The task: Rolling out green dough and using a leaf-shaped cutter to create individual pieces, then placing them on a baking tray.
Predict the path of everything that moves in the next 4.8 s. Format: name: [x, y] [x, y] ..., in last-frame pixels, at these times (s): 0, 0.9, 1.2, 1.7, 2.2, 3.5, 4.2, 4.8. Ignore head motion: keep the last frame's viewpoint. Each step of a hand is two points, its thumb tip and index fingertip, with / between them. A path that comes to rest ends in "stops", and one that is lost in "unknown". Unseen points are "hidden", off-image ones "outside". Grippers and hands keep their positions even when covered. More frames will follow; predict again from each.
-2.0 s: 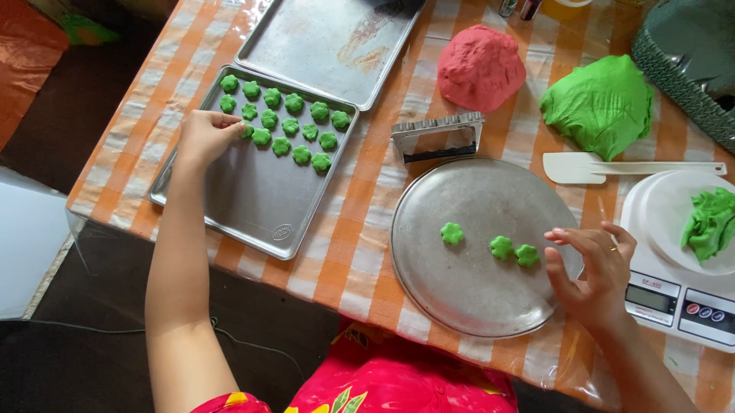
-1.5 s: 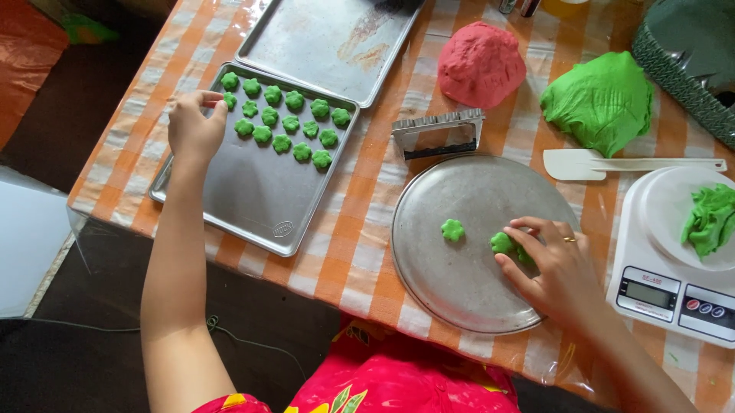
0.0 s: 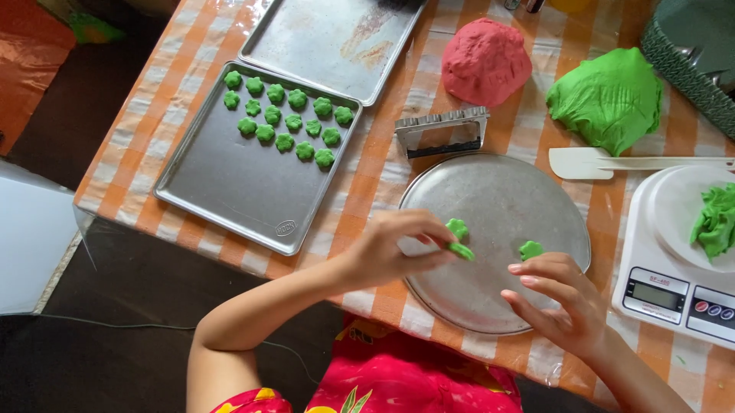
green flower-shaped dough piece: [462, 251] [224, 116] stops
green flower-shaped dough piece: [457, 228] [457, 228] [457, 228] [457, 228] [457, 228] [461, 235] [398, 210] [311, 176]
green flower-shaped dough piece: [531, 250] [531, 250] [531, 250] [531, 250] [531, 250] [529, 257] [522, 267] [516, 268]
left hand: [450, 259]/[456, 241] [220, 114]/[219, 116] [222, 116]/[221, 118] [216, 114]/[219, 119] [261, 95]/[260, 89] [459, 242]/[470, 234] [402, 223]/[406, 196] [310, 177]/[309, 171]
right hand: [505, 295]/[526, 282] [511, 283]/[529, 272] [511, 282]/[529, 271] [511, 280]/[527, 267] [521, 267]/[533, 233] [531, 267]/[526, 254] [524, 278]/[526, 261] [521, 277]/[521, 263]

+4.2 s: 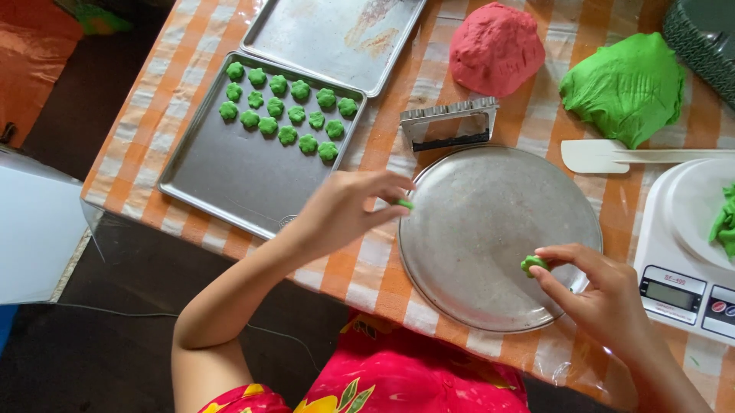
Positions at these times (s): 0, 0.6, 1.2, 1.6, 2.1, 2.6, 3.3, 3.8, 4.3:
green flower-shaped dough piece: [404, 204] [316, 169] stops
green flower-shaped dough piece: [533, 264] [527, 264] [527, 261] [527, 262] [523, 269] [508, 278] [378, 201] [292, 156] [301, 165]
left hand: [408, 217]/[413, 190] [314, 169]/[314, 163] [317, 171]/[316, 168] [320, 174]/[313, 167] [382, 207]/[381, 198] [503, 303]/[504, 273] [374, 213]/[378, 206] [295, 161]/[288, 159] [304, 161]/[299, 161]
right hand: [535, 274]/[538, 257] [531, 273]/[532, 259] [531, 272]/[532, 259] [531, 272]/[532, 257] [526, 281]/[527, 261] [517, 294]/[517, 279] [517, 288]/[516, 279] stops

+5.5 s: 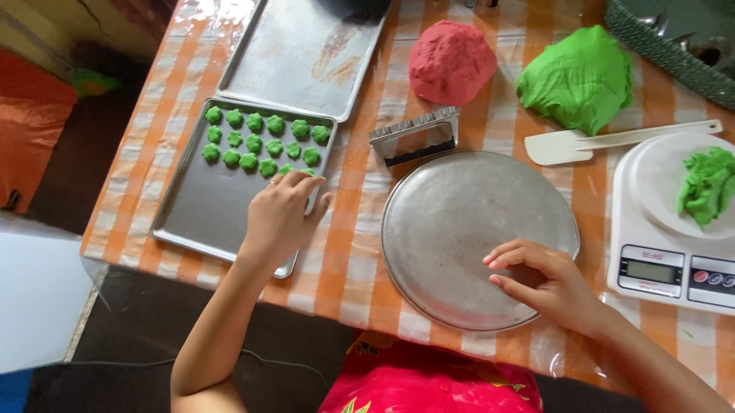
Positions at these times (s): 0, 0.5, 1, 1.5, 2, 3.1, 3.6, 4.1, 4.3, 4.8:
small lump of green dough scraps: [706, 185] [706, 185] [706, 185] [696, 174] outside outside stops
left hand: [325, 199]/[322, 183] [476, 225]/[474, 185] [474, 226]/[480, 196] [470, 225]/[478, 195] [474, 226]/[480, 195] [469, 227]/[476, 197] [475, 226]/[480, 198] stops
right hand: [493, 280]/[492, 272] [496, 267]/[495, 263] [617, 182]/[632, 169] [666, 178]/[701, 146] outside [691, 284]/outside [723, 212]/outside outside outside outside

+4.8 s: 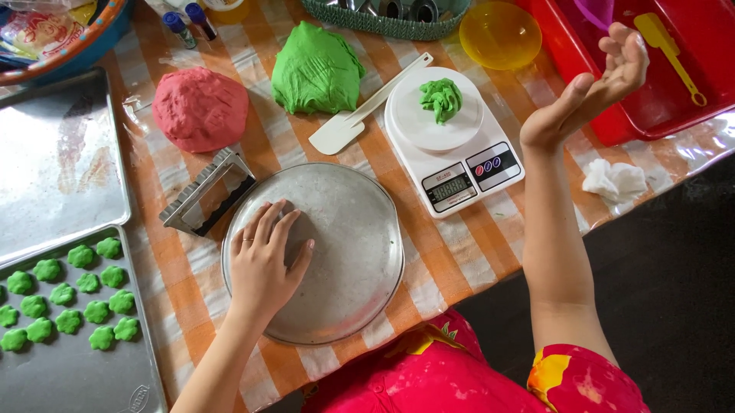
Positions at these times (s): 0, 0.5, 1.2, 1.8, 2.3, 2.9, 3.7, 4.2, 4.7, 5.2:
right hand: [589, 81]/[628, 42] [586, 75]/[610, 39] [585, 77]/[603, 39] [578, 76]/[556, 54] [440, 108]/[441, 61] [433, 121]/[431, 79] [425, 123]/[437, 66] [468, 85]/[478, 49] [483, 80]/[486, 48] [435, 116]/[441, 80]

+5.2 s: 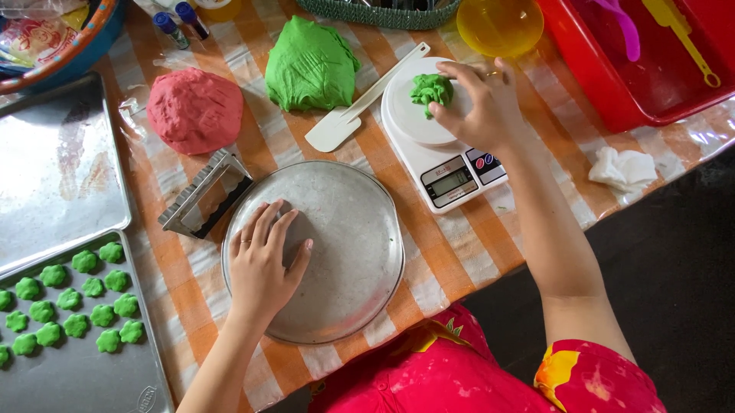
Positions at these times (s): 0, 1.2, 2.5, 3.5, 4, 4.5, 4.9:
small lump of green dough scraps: [432, 91] [548, 57] [540, 56] [535, 59] [533, 58] [511, 41] [449, 71]
right hand: [432, 108]/[438, 70] [571, 36]/[547, 41] [560, 36]/[524, 50] [554, 33]/[522, 50] [550, 41]/[528, 45] [498, 67]/[515, 27] [443, 89]/[452, 52]

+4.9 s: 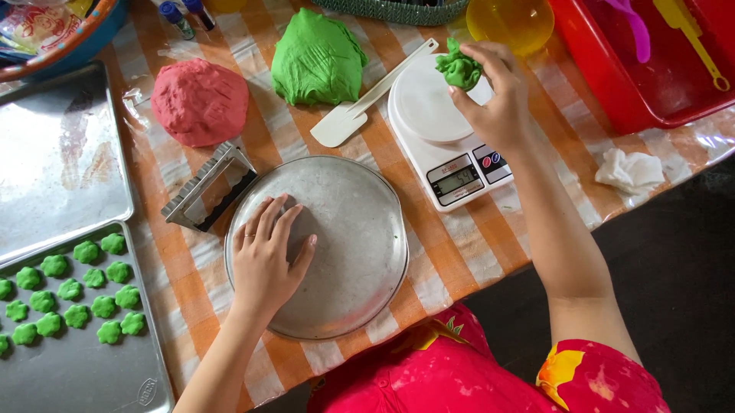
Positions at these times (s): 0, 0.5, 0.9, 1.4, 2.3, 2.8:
small lump of green dough scraps: [458, 68] [449, 80] [443, 88] stops
right hand: [452, 86]/[462, 48] [439, 99]/[452, 61] [443, 98]/[469, 42] [448, 90]/[473, 44] [380, 157]/[368, 140] [365, 139]/[349, 116]

